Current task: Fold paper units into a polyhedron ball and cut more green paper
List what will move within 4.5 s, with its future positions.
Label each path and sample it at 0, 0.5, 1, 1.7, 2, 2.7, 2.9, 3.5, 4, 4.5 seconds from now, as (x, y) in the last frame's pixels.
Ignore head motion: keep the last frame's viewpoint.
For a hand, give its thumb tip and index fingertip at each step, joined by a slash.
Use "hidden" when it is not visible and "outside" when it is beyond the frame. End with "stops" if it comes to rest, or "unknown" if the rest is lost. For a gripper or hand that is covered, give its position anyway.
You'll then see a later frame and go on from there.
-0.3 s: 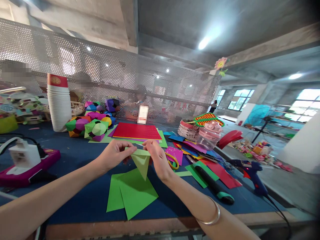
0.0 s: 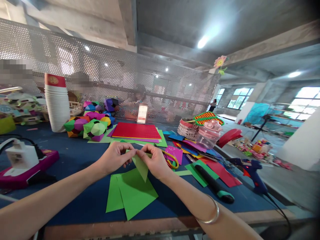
light green folded paper triangle: (142, 166) (141, 161) (138, 157) (135, 158) (132, 158) (132, 156) (130, 161) (135, 185) (140, 192) (139, 194)
green paper square: (138, 193) (138, 193) (138, 193) (138, 193) (138, 193) (138, 193) (138, 193) (138, 193) (128, 213) (130, 215)
green paper square: (114, 195) (114, 195) (114, 195) (114, 195) (114, 195) (114, 195) (114, 195) (114, 195) (110, 209) (111, 210)
black and teal utility knife: (212, 183) (212, 183) (212, 183) (212, 183) (212, 183) (212, 183) (212, 183) (208, 176) (217, 239) outside
left hand: (140, 153)/(135, 158) (139, 148)/(127, 158) (137, 145)/(120, 151) (133, 144)/(119, 146) (132, 142)/(120, 145) (136, 143)/(131, 144) (140, 150)/(135, 153) (142, 177)/(148, 181) (145, 186)/(155, 193) (146, 204)/(143, 202)
right hand: (134, 152)/(142, 156) (137, 149)/(144, 152) (140, 145)/(146, 152) (141, 145)/(147, 153) (138, 148)/(145, 156) (140, 150)/(147, 159) (140, 156)/(145, 166) (205, 178)/(207, 172) (214, 225)/(200, 214) outside

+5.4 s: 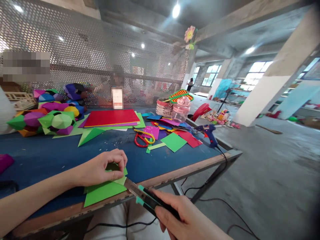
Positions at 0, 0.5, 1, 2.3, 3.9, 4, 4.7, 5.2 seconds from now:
light green folded paper triangle: (117, 175) (116, 178) (118, 173) (119, 172) (126, 175) (124, 174) (130, 175) (130, 173)
green paper square: (106, 191) (105, 191) (108, 189) (118, 184) (121, 185) (120, 185) (128, 188) (129, 185)
green paper square: (89, 189) (88, 190) (88, 186) (93, 183) (91, 188) (92, 186) (94, 165) (94, 165)
black and teal utility knife: (154, 203) (152, 204) (151, 204) (156, 198) hidden (160, 196) (165, 194) (166, 192)
left hand: (124, 174)/(118, 177) (123, 174)/(117, 176) (127, 168)/(121, 172) (119, 170)/(132, 171) (125, 175)/(120, 176) (126, 173)/(121, 177) (135, 172)/(128, 178) (135, 170)/(127, 175)

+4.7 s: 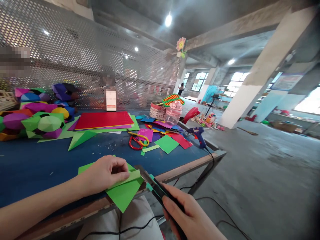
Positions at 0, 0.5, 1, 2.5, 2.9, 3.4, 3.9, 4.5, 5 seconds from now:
light green folded paper triangle: (126, 177) (126, 175) (127, 174) (119, 178) (119, 178) (119, 178) hidden hidden (120, 178)
green paper square: (124, 191) (125, 188) (127, 187) (119, 186) stops
green paper square: (89, 169) (89, 169) (88, 170) (80, 199) stops
black and teal utility knife: (161, 193) (163, 191) (157, 202) (142, 197) (139, 201) (137, 204) (128, 208) (122, 208) (118, 213)
left hand: (131, 175)/(123, 180) (131, 172)/(122, 178) (130, 174)/(124, 171) (118, 178)/(133, 174) stops
right hand: (158, 195)/(153, 196) (158, 194)/(153, 192) (152, 203)/(145, 203) (147, 201)/(149, 215) (147, 202)/(149, 215) (146, 208)/(148, 220) (140, 210)/(142, 223) (135, 210)/(134, 222) (130, 215)/(138, 235)

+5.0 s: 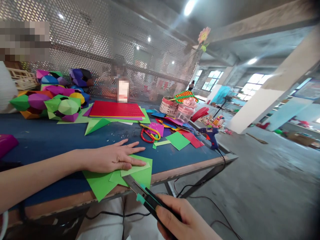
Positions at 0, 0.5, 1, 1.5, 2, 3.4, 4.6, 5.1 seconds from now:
light green folded paper triangle: (134, 167) (131, 162) (128, 153) (125, 152) (117, 140) (124, 111) (92, 119) (90, 120)
green paper square: (133, 173) (133, 173) (133, 173) (133, 173) (133, 173) (133, 173) (133, 173) (130, 161)
black and teal utility knife: (151, 202) (168, 160) (175, 141) (178, 144) stops
narrow light green paper strip: hidden hidden (138, 154) (138, 153) (154, 133) (153, 137) stops
left hand: (134, 167)/(147, 165) (129, 160)/(145, 160) (133, 161)/(129, 153) (129, 158)/(128, 151) (126, 135)/(121, 137) (101, 121)/(100, 120) (91, 114)/(87, 109) (110, 119)/(111, 119)

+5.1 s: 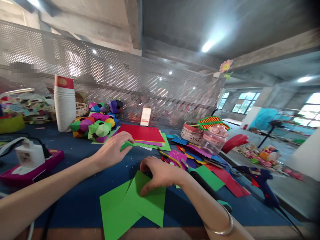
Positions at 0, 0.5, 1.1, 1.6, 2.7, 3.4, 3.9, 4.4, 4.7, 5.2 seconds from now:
green paper square: (146, 197) (141, 163) (135, 156) (132, 191) (128, 189) (136, 185) (135, 181) (136, 179) stops
left hand: (132, 145)/(133, 144) (141, 151)/(142, 150) (138, 151)/(138, 151) (140, 196)/(141, 185) (140, 176)/(137, 176) (141, 178)/(146, 186) (142, 179)/(139, 188) (140, 172)/(140, 179) (139, 173)/(138, 180) (138, 173)/(140, 180)
right hand: (141, 194)/(143, 174) (142, 148)/(147, 150) (144, 172)/(134, 165) (141, 206)/(136, 207) (140, 205)/(135, 201) (147, 182)/(154, 196) (143, 181)/(148, 188) (150, 180)/(152, 186) (150, 179)/(154, 191) (154, 185)/(150, 185)

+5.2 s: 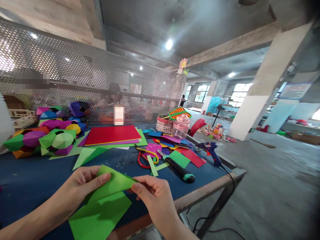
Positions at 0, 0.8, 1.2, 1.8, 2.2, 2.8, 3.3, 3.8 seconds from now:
green paper square: (110, 183) (110, 181) (102, 171) (98, 174) (103, 161) (105, 159) (108, 156) (108, 156)
left hand: (112, 177)/(116, 182) (112, 174)/(112, 183) (108, 169)/(107, 173) (109, 172)/(108, 176) (103, 157)/(105, 156) (109, 162)/(109, 159) (110, 161)/(106, 161) (110, 159)/(107, 161)
right hand: (129, 182)/(126, 184) (133, 175)/(134, 186) (142, 171)/(143, 184) (92, 175)/(113, 173) (109, 151)/(118, 164) (114, 150)/(118, 164) (118, 146)/(123, 161) (118, 147)/(124, 161)

